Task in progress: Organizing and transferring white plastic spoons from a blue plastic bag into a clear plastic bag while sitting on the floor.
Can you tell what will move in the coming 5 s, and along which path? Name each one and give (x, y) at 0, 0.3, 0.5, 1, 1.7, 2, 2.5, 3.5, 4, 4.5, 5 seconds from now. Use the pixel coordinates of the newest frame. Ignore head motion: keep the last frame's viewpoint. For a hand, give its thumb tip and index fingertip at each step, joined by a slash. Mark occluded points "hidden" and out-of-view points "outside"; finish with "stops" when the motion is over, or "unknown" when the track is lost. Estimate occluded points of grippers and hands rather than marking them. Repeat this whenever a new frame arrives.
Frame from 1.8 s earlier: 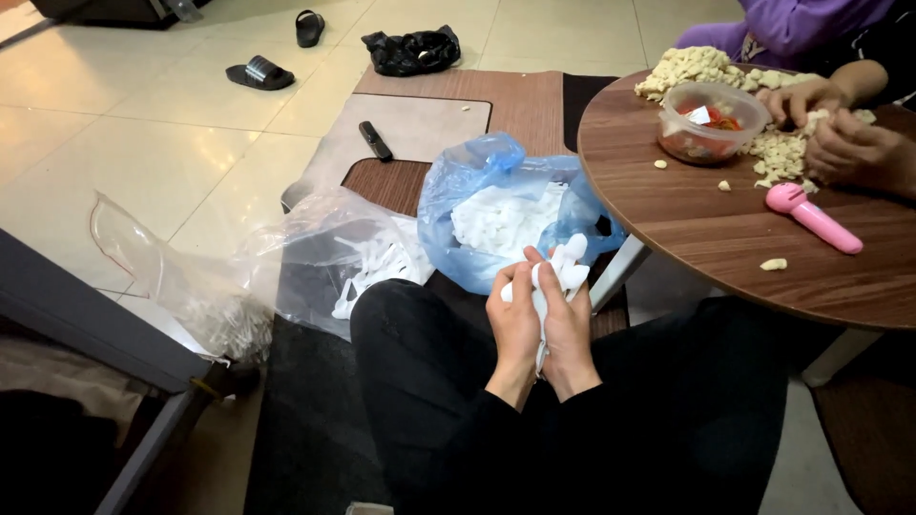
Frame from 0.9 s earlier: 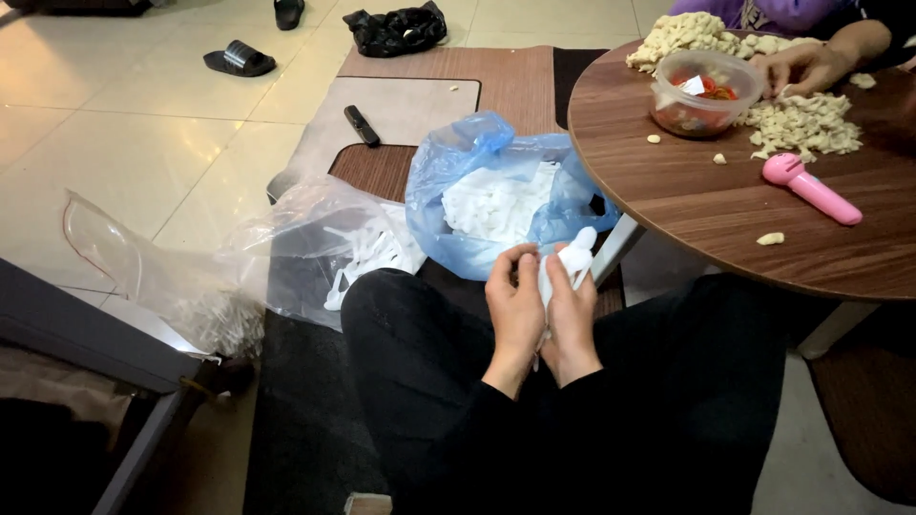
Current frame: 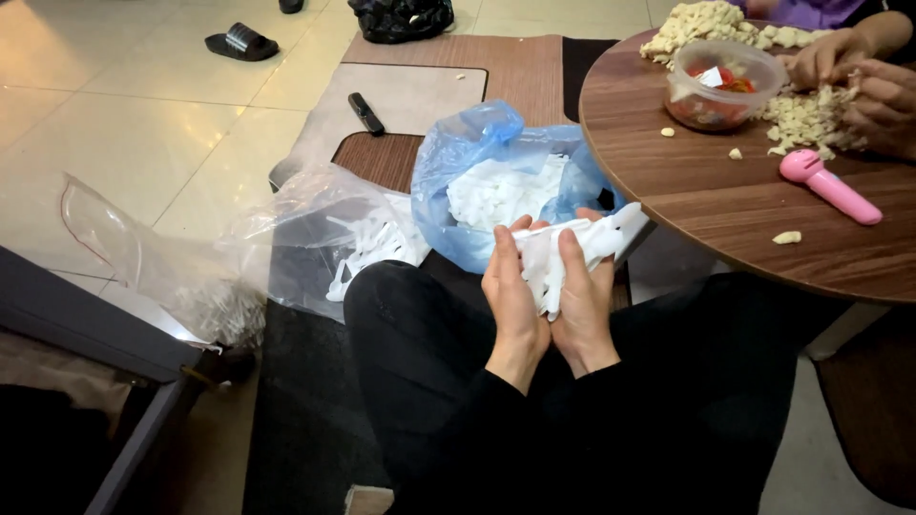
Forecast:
bunch of white plastic spoons: (561, 255) (571, 249) (572, 247) (591, 241) (591, 278) (598, 262) (566, 234) (596, 191) (594, 225) (581, 229) (586, 227)
white plastic spoon: hidden hidden hidden hidden hidden (517, 320) (517, 320) (551, 303) hidden hidden hidden
white plastic spoon: hidden hidden hidden hidden hidden hidden hidden hidden hidden (544, 233) (547, 213)
left hand: (498, 224)/(527, 217) (514, 226)/(523, 227) (519, 226)/(522, 225) (533, 238)/(546, 224) (610, 208)/(610, 235) (624, 209)/(619, 211) (537, 186)/(555, 172) (537, 301)/(540, 287) (490, 185)/(483, 147) (537, 231)/(529, 213) (548, 200)/(548, 188)
right hand: (568, 232)/(587, 215) (560, 233)/(588, 215) (538, 247)/(586, 218) (538, 244)/(588, 215) (559, 281)/(554, 265) (567, 277)/(561, 244) (546, 252)/(542, 223) (576, 201)/(565, 176) (580, 218)/(563, 213) (559, 231)/(553, 215) (561, 229)/(555, 218)

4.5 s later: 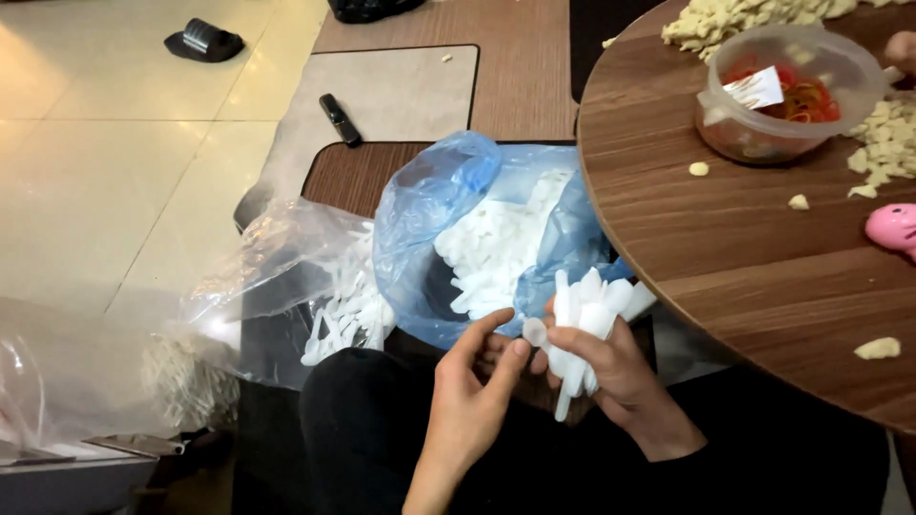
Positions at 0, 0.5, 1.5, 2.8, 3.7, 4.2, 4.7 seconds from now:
bunch of white plastic spoons: (584, 329) (591, 326) (613, 363) (638, 421) (637, 427) (604, 462) (636, 437)
white plastic spoon: hidden hidden hidden hidden hidden (540, 448) outside
left hand: (525, 353)/(516, 317) (535, 318)/(536, 296) (512, 367)/(491, 309) (541, 460)/(546, 444) (482, 468)/(458, 417) (538, 468)/(536, 476) outside
right hand: (556, 337)/(549, 305) (559, 332)/(552, 310) (592, 366)/(575, 349) (609, 421)/(596, 383) (616, 421)/(597, 383) (569, 458)/(557, 440) (609, 421)/(600, 391)

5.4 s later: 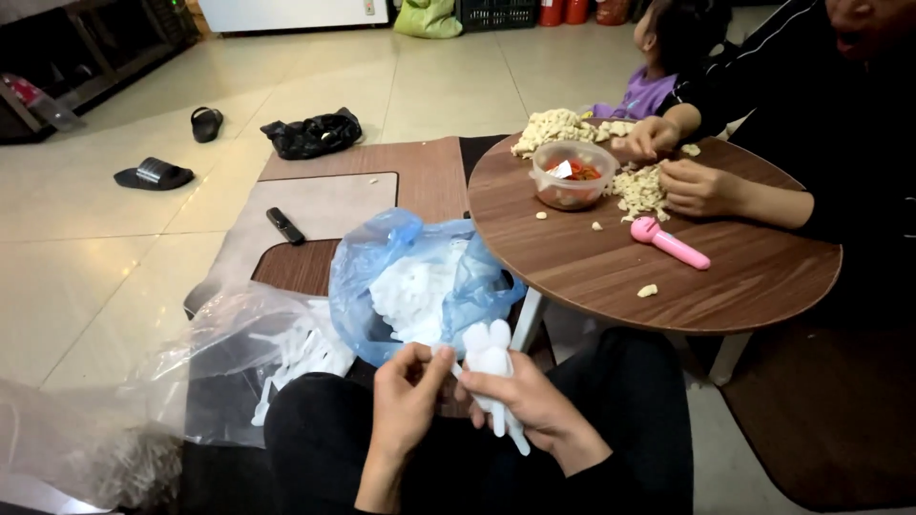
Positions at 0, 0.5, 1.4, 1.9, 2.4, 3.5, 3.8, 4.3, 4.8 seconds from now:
bunch of white plastic spoons: (490, 372) (523, 356) (501, 377) (498, 384) (518, 367) (514, 368) (500, 380) (508, 377) (525, 365)
white plastic spoon: hidden hidden (466, 355) (440, 372) (341, 339) hidden hidden hidden hidden
white plastic spoon: hidden hidden hidden hidden hidden hidden hidden (469, 382) (352, 359)
left hand: (446, 354)/(443, 374) (411, 345)/(411, 323) (450, 369)/(444, 343) (407, 354)/(417, 357) (341, 393)/(320, 361) (386, 415)/(335, 387) (458, 364)/(436, 326) (444, 366)/(450, 364) (367, 416)/(328, 385)
right hand: (467, 379)/(461, 375) (502, 345)/(498, 338) (482, 367)/(469, 364) (473, 385)/(467, 382) (500, 354)/(491, 349) (497, 360)/(489, 352) (487, 367)/(477, 370) (493, 365)/(479, 360) (512, 353)/(502, 339)

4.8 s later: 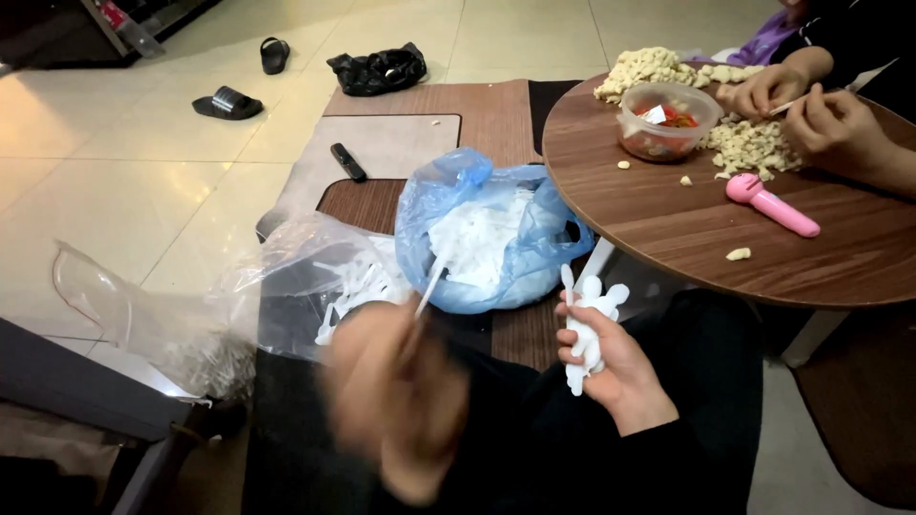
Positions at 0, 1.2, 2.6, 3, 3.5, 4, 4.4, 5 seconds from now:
bunch of white plastic spoons: (587, 323) (577, 322) (574, 329) (570, 340) (566, 344) (581, 333) (568, 344) (571, 346)
white plastic spoon: hidden hidden hidden hidden (520, 309) (460, 317) hidden hidden
left hand: (437, 348)/(406, 312) (458, 404)/(433, 397) (464, 380)/(424, 350) (542, 334)/(529, 293) (505, 306)/(508, 303) (475, 354)/(449, 330) (539, 321)/(527, 303) (508, 303)/(510, 301)
right hand: (575, 309)/(565, 294) (557, 301)/(550, 308) (568, 305)/(556, 304) (557, 316)/(536, 320) (546, 331)/(537, 336) (569, 319)/(557, 301) (558, 326)/(542, 330) (558, 329)/(538, 326)

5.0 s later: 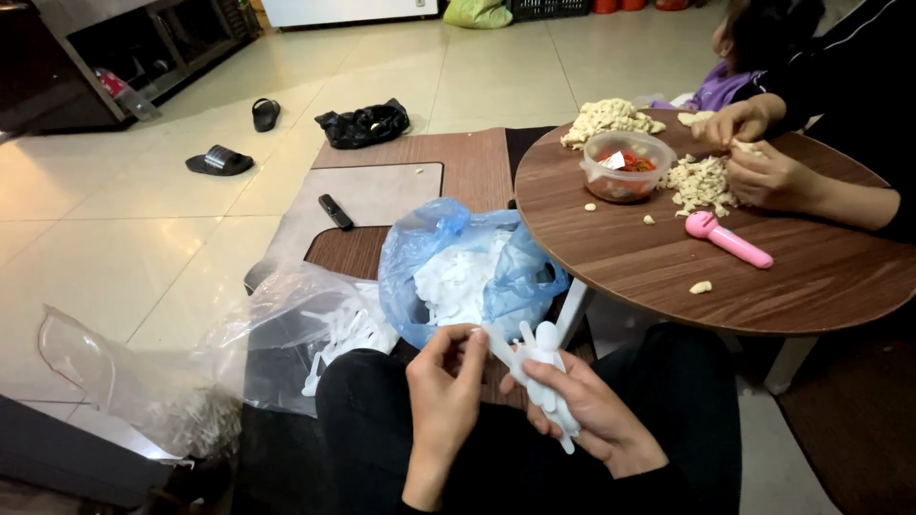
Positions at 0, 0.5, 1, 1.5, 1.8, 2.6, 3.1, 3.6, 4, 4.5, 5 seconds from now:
bunch of white plastic spoons: (547, 378) (542, 370) (583, 357) (583, 315) (564, 302) (559, 321) (560, 331) (562, 362) (550, 378) (580, 348) (574, 336)
white plastic spoon: hidden (509, 347) (425, 363) hidden hidden hidden hidden hidden hidden hidden hidden
white plastic spoon: hidden hidden hidden (533, 399) hidden hidden (433, 287) hidden hidden hidden hidden
left hand: (481, 338)/(484, 336) (501, 339)/(500, 335) (435, 357)/(418, 343) (533, 351)/(535, 351) (540, 396)/(543, 398) (531, 375)/(528, 372) (416, 344)/(401, 322) (531, 349)/(523, 323) (530, 339)/(533, 345) (486, 319)/(485, 318) (476, 309)/(451, 273)
right hand: (533, 361)/(515, 359) (528, 349)/(515, 351) (576, 325)/(563, 323) (569, 285)/(563, 319) (551, 280)/(546, 308) (548, 306)/(533, 313) (550, 312)/(536, 322) (549, 348)/(536, 361) (545, 364)/(530, 385) (578, 311)/(554, 321) (557, 323)/(550, 314)

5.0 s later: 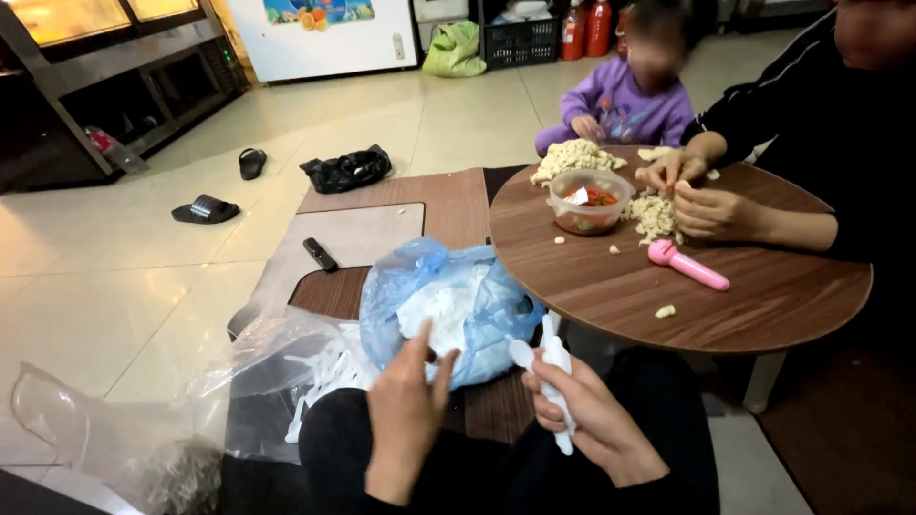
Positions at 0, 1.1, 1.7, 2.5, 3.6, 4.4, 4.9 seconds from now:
bunch of white plastic spoons: (554, 375) (564, 365) (528, 388) (548, 369) (541, 392) (543, 389) (555, 385)
left hand: (454, 352)/(428, 317) (427, 352)/(413, 323) (496, 370)/(506, 379) (541, 395)/(525, 350) (449, 380)/(419, 329) (485, 382)/(487, 377) (483, 360)/(487, 351)
right hand: (536, 363)/(529, 353) (563, 335)/(542, 334) (517, 360)/(503, 377) (536, 358)/(530, 374) (536, 362)/(520, 359) (535, 354)/(514, 379) (533, 364)/(523, 371)

